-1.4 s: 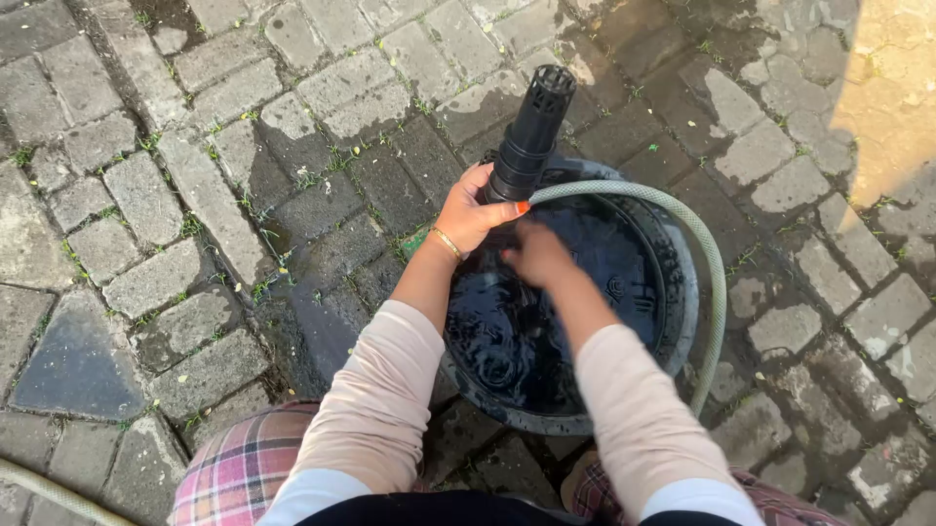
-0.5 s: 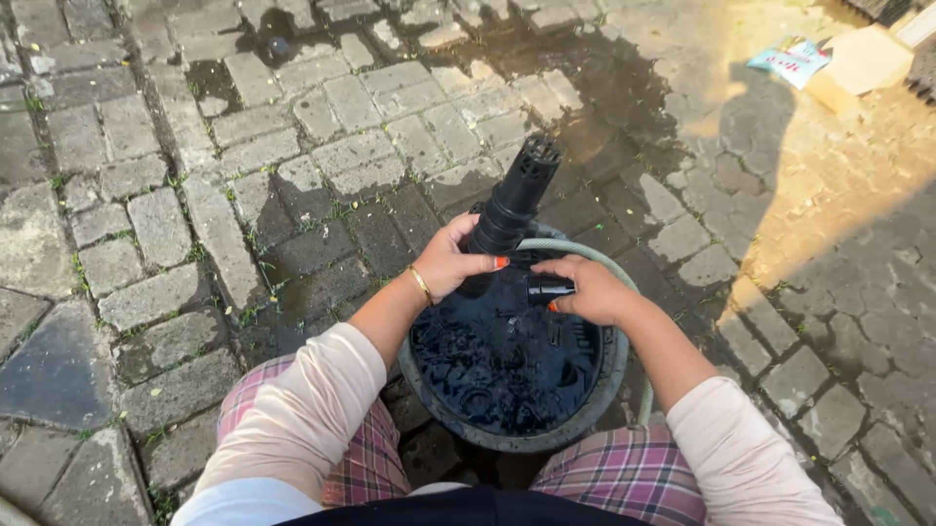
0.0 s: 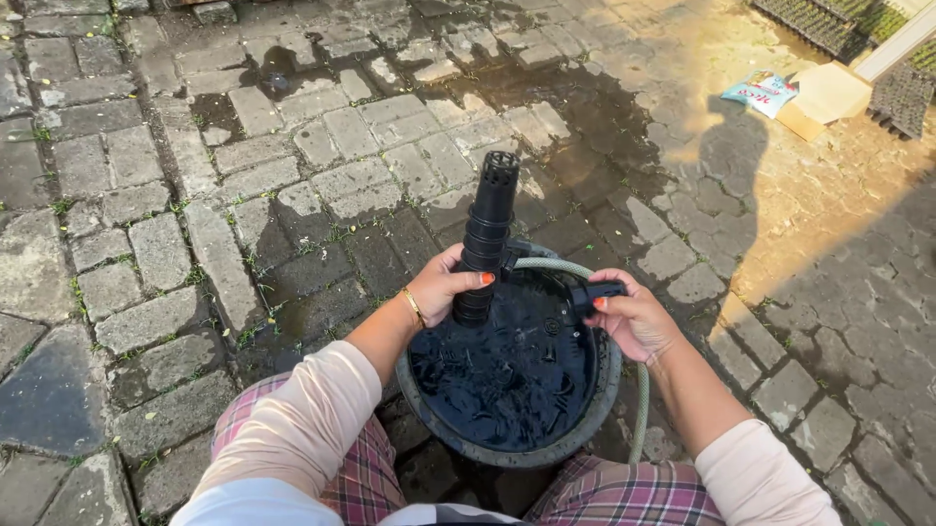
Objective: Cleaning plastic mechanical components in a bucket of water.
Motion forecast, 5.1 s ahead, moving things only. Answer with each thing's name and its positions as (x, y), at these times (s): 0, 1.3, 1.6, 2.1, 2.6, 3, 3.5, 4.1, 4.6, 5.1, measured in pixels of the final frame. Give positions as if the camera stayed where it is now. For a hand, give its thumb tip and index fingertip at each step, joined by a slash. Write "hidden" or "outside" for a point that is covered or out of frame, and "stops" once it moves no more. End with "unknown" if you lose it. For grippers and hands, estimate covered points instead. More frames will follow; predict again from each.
stack of black plastic net pots: (486, 238) (509, 273) (507, 272) (472, 261) (476, 260) (486, 271) (464, 259) (459, 252) (469, 262) (459, 257)
black plastic net pot: (597, 297) (535, 294) (522, 307) hidden hidden hidden hidden hidden hidden hidden
black plastic net pot: hidden hidden hidden (520, 368) (508, 330) (516, 311) hidden hidden hidden hidden
black plastic net pot: hidden hidden hidden hidden hidden hidden (464, 380) (517, 301) (495, 299) hidden
left hand: (487, 281)/(487, 260) (500, 323)/(518, 291) (489, 320)/(506, 295) (465, 308)/(477, 282) (471, 307)/(481, 282) (480, 316)/(493, 288) (461, 303)/(463, 286) (466, 293)/(468, 273) (470, 300)/(473, 284) (461, 297)/(463, 284)
right hand: (594, 308)/(591, 278) (525, 311)/(540, 277) (545, 287)/(540, 280) (517, 379)/(507, 344) (523, 344)/(513, 309) (534, 298)/(538, 279) (463, 391)/(464, 369) (530, 311)/(535, 279) (509, 306)/(513, 274) (478, 360)/(484, 345)

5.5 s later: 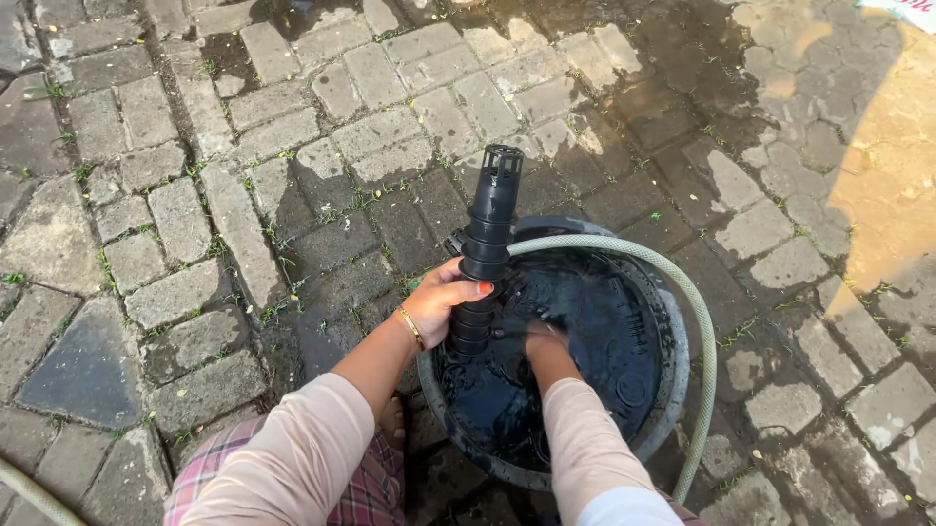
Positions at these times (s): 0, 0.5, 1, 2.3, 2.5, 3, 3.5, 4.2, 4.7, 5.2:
stack of black plastic net pots: (486, 251) (514, 278) (502, 290) (560, 296) stops
dark green scouring pad: hidden hidden (547, 328) (560, 350) (558, 347) (552, 339) (553, 336) (565, 336) (553, 334) (542, 331)
black plastic net pot: hidden hidden hidden (547, 349) (544, 350) (539, 355) (530, 346) (527, 343) (529, 332) hidden
left hand: (486, 290)/(487, 272) (494, 317)/(494, 303) (493, 324)/(478, 314) (542, 326)/(546, 337) (557, 326)/(553, 341) (532, 325)/(543, 342) (518, 321)/(530, 337) (493, 329)/(503, 348) (513, 317)/(523, 334) (526, 319)/(531, 327)
right hand: (522, 326)/(532, 324) (535, 340)/(531, 313) (577, 304)/(569, 303) (563, 313)/(557, 313) (561, 325)/(557, 325) (563, 327)/(554, 326) (540, 327)/(544, 327) (550, 344)/(560, 328) (587, 333)/(610, 340) (533, 337)/(544, 319)

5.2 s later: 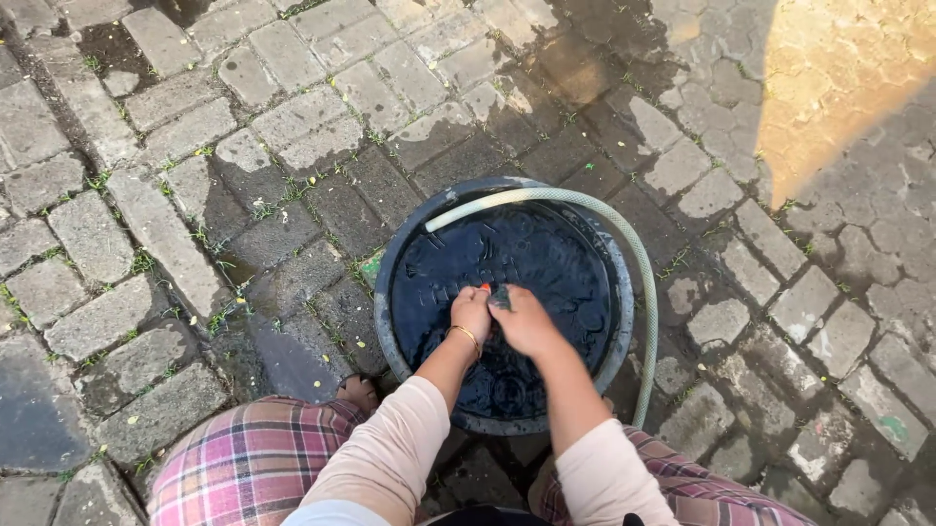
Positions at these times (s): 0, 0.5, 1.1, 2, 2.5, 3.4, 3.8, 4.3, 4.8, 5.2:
dark green scouring pad: (500, 298) (502, 296) hidden hidden (546, 294) (539, 282) (541, 297) (524, 282) (511, 274) (502, 268)
black plastic net pot: hidden hidden hidden (529, 276) (529, 279) (520, 283) (511, 296) (499, 296) hidden hidden
left hand: (484, 288)/(491, 296) (490, 281)/(506, 297) (513, 326)/(495, 316) (544, 300)/(515, 260) (523, 257)/(526, 274) (518, 259)/(518, 273) (509, 266)/(520, 289) (504, 264)/(512, 279) (490, 345)/(475, 314) (506, 354)/(483, 309)
right hand: (491, 306)/(500, 286) (495, 303)/(500, 275) (564, 278)/(576, 253) (554, 288)/(558, 264) (559, 275)/(554, 252) (556, 240)/(536, 251) (568, 247)/(538, 250) (530, 254)/(520, 263) (510, 306)/(531, 284) (563, 292)/(564, 272)

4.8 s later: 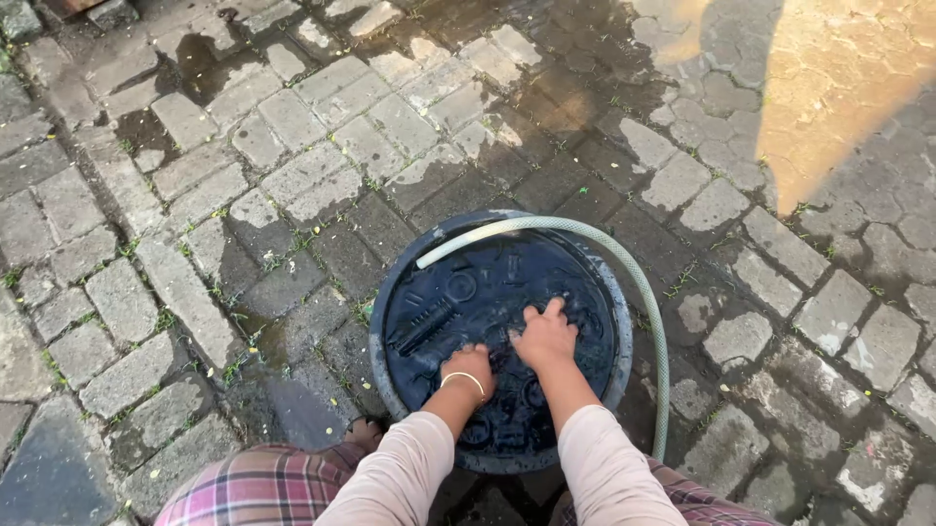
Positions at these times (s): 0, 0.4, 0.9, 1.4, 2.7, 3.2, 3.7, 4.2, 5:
dark green scouring pad: (507, 304) (500, 299) hidden hidden (548, 323) (551, 324) hidden hidden hidden
black plastic net pot: hidden (526, 311) (520, 315) (492, 300) (501, 316) (500, 331) hidden hidden hidden
left hand: (495, 375)/(479, 346) (508, 384)/(485, 341) (511, 305)/(513, 301) (473, 281)/(483, 293) (483, 301)/(495, 311) (483, 319)/(493, 325) (501, 370)/(500, 351) (488, 316)/(502, 330) (502, 354)/(491, 332)
right hand: (510, 336)/(530, 313) (560, 318)/(561, 298) (547, 318)/(532, 295) (548, 321)/(543, 287) (562, 283)/(556, 272) (573, 298)/(554, 304) (525, 356)/(525, 352) (497, 313)/(494, 310) (545, 341)/(562, 322)

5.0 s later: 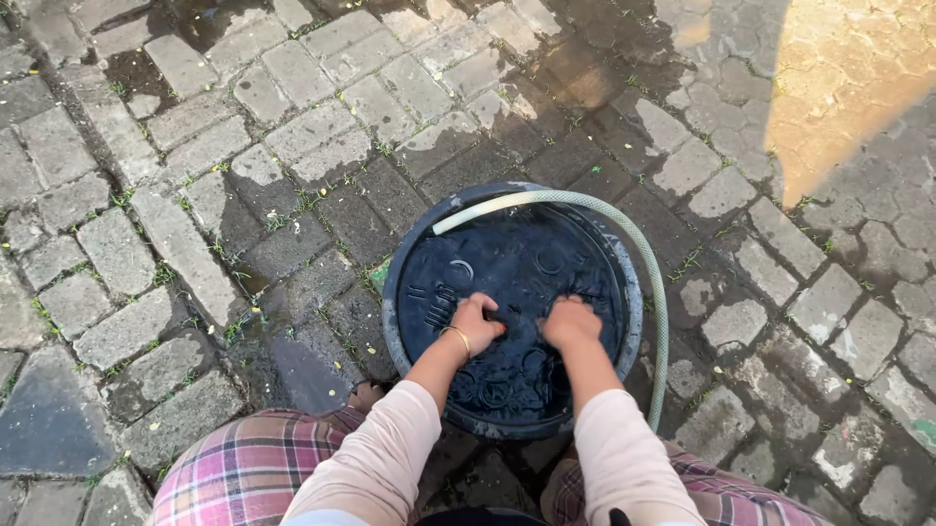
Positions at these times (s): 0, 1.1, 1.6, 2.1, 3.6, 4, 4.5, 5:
dark green scouring pad: hidden (514, 293) (508, 295) (509, 284) (548, 299) (527, 279) (553, 275) (534, 279)
black plastic net pot: (502, 317) (503, 305) (498, 307) hidden (511, 267) (517, 296) (517, 290) (513, 301)
left hand: (502, 329)/(492, 307) (493, 278)/(512, 291) (495, 269)/(512, 278) (497, 270)/(514, 285) (519, 281)/(512, 267) (530, 318)/(511, 285) (520, 308)/(516, 291) (515, 308)/(497, 286)
right hand: (544, 318)/(561, 300) (505, 306)/(508, 271) (521, 306)/(529, 291) (505, 285)/(502, 264) (560, 266)/(557, 253) (525, 241)/(535, 252) (565, 259)/(559, 253) (495, 275)/(492, 248)

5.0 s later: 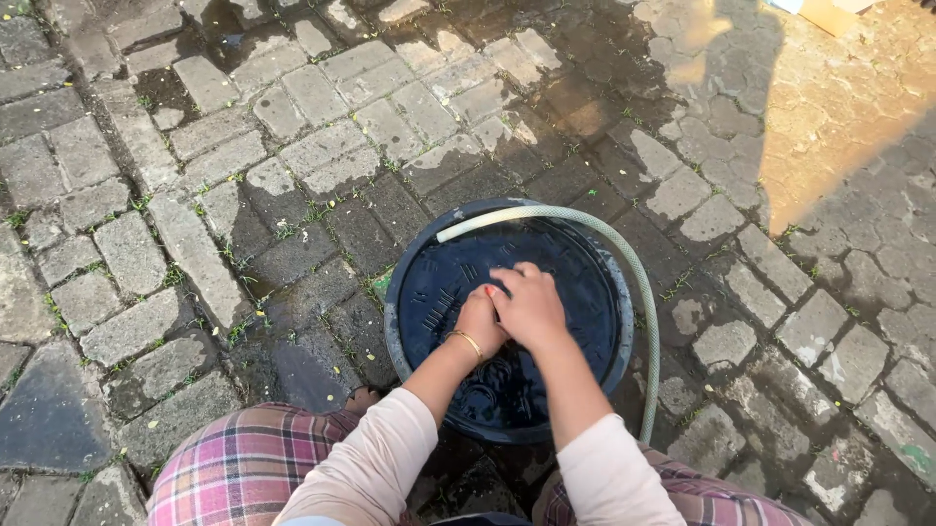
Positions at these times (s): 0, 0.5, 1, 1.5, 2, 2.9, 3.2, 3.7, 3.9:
dark green scouring pad: (535, 293) (515, 296) (538, 308) (522, 324) (526, 314) (538, 308) (539, 312) (545, 323) (560, 316)
black plastic net pot: (514, 314) (509, 325) (499, 307) (494, 315) (515, 309) (486, 291) (521, 303) (499, 294) (505, 297)
left hand: (516, 321)/(499, 299) (509, 308)/(516, 313) (491, 290)/(492, 299) (502, 341)/(479, 299) (512, 338)/(504, 282) (496, 290)/(481, 275) (521, 322)/(515, 290) (485, 289)/(489, 278) (490, 288)/(491, 288)
right hand: (498, 286)/(496, 261) (513, 279)/(511, 274) (535, 280)/(529, 255) (518, 278)/(508, 267) (523, 275)/(513, 281) (553, 268)/(544, 258) (549, 264)/(536, 282) (577, 276)/(578, 282) (578, 266)/(565, 261)

